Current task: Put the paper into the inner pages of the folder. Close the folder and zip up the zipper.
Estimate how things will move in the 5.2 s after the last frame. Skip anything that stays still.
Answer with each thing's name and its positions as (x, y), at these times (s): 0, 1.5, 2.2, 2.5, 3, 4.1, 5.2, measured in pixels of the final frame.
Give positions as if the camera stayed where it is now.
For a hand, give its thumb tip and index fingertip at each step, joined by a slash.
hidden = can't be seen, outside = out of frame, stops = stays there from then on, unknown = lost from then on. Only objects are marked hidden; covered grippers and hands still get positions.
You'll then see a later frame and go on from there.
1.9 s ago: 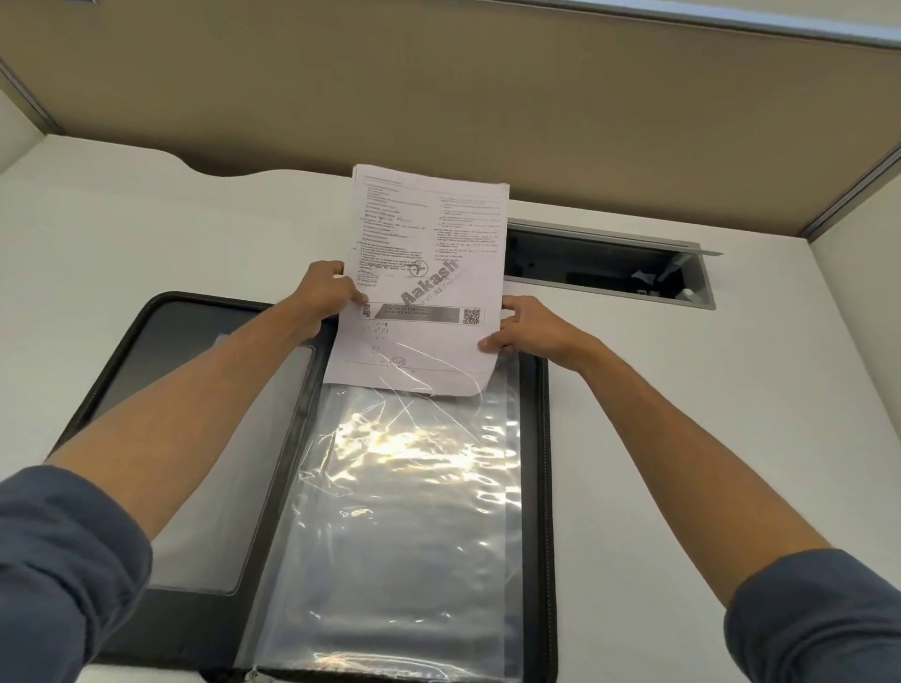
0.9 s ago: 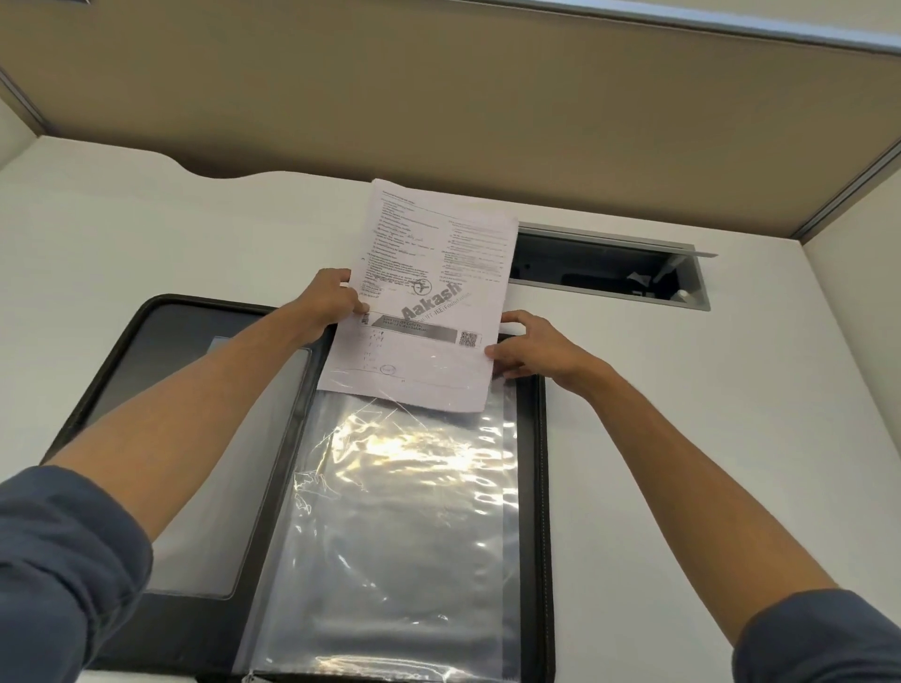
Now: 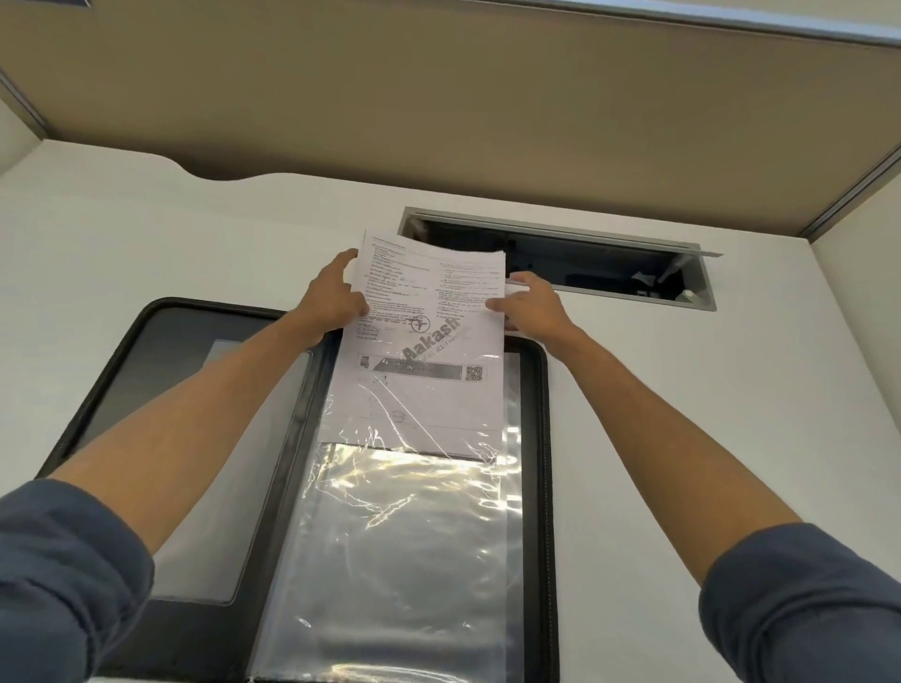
printed paper sheets: (421, 345) (411, 417) (400, 457) (400, 477) (405, 475) (438, 456) (438, 456)
maroon and black zippered folder: (296, 486) (296, 486) (296, 486) (296, 486) (296, 486) (296, 486) (338, 529)
left hand: (367, 306)/(361, 255) (372, 287)/(370, 297) (378, 370)/(372, 325) (381, 374)/(374, 341) (381, 368)/(374, 340) (253, 371)/(225, 348) (129, 316)/(204, 335)
right hand: (487, 300)/(506, 274) (474, 306)/(474, 309) (456, 379)/(462, 339) (458, 382)/(462, 356) (459, 372)/(463, 351) (444, 431)/(459, 381) (26, 468)/(189, 350)

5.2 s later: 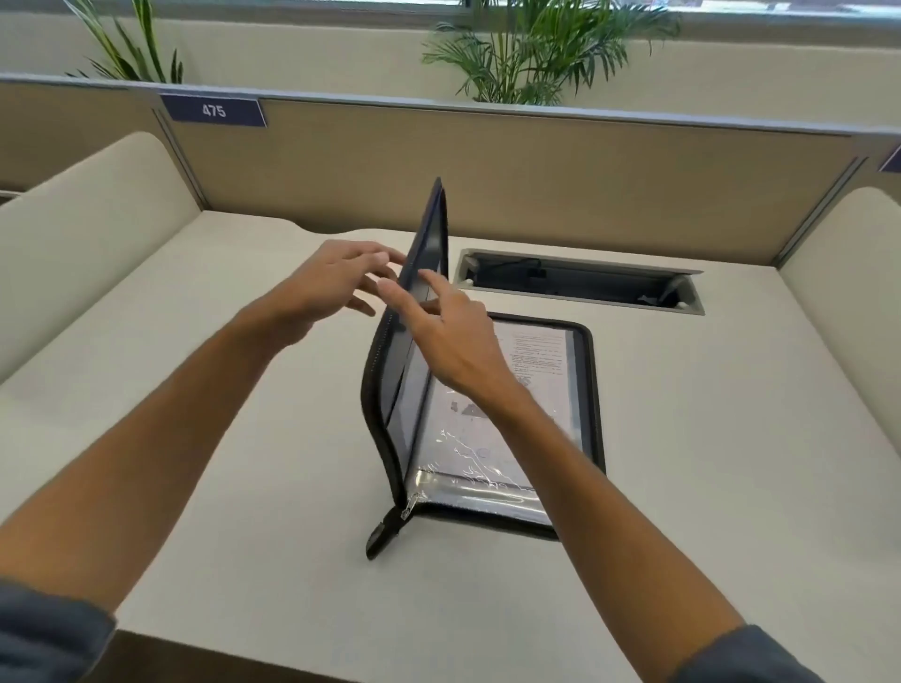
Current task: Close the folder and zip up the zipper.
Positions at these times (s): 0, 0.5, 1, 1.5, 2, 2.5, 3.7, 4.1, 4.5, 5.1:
maroon and black zippered folder: (458, 401) (515, 401) (518, 410) (512, 406) (516, 410) (516, 411) stops
left hand: (382, 252)/(409, 267) (473, 387)/(488, 387) (446, 466)/(451, 432) (394, 487)/(398, 470) (389, 519)/(395, 512) (385, 514)/(386, 514) (390, 515)/(395, 515) (392, 511)/(395, 506) (585, 563)/(580, 502) (596, 536)/(599, 507)
right hand: (382, 283)/(404, 272) (595, 382)/(582, 354) (583, 465)/(602, 429) (562, 481)/(573, 456) (408, 542)/(422, 533) (419, 528)/(427, 544) (571, 558)/(583, 581) (620, 561)/(634, 585) (618, 556)/(626, 571) (641, 538)/(652, 555)

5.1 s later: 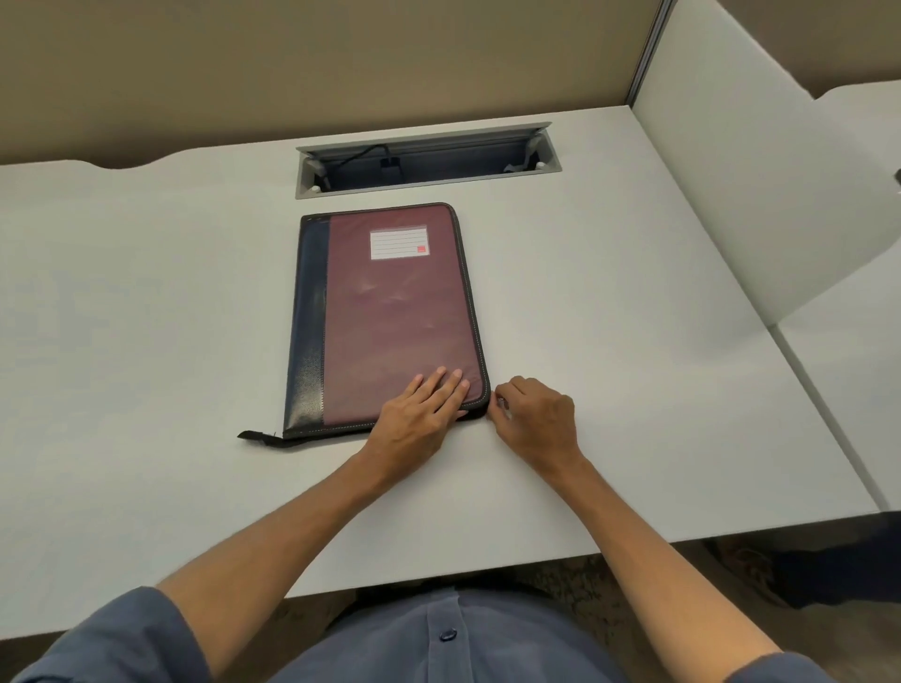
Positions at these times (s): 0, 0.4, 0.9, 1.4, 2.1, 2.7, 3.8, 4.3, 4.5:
left hand: (457, 407)/(459, 381) (453, 403)/(457, 374) (451, 410)/(456, 367) (451, 401)/(450, 363) (445, 398)/(446, 356) (440, 412)/(445, 374) (445, 411)/(452, 367) (445, 403)/(449, 362) (446, 393)/(449, 356)
right hand: (501, 397)/(510, 409) (499, 383)/(505, 392) (498, 381)/(505, 391) (477, 382)/(475, 366) (471, 377)/(461, 359) (471, 387)/(464, 382) (485, 376)/(481, 371) stops

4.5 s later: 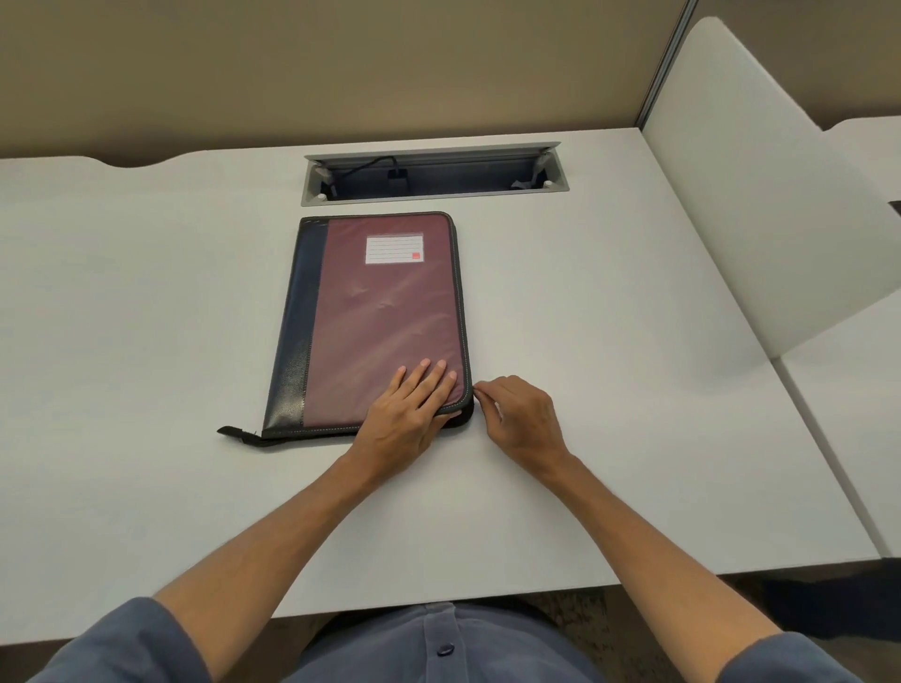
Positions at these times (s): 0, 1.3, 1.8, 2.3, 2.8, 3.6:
maroon and black zippered folder: (372, 321) (395, 341) (396, 344) (395, 341) stops
left hand: (441, 412)/(446, 375) (463, 365)/(442, 313) (462, 372)/(445, 317) (465, 369)/(445, 314) (464, 369)/(444, 313) (371, 334)/(364, 313)
right hand: (486, 394)/(485, 394) (491, 295)/(490, 298) (488, 231)/(487, 237) (440, 223)/(440, 219) (361, 216)/(368, 221) (391, 280)/(404, 269)

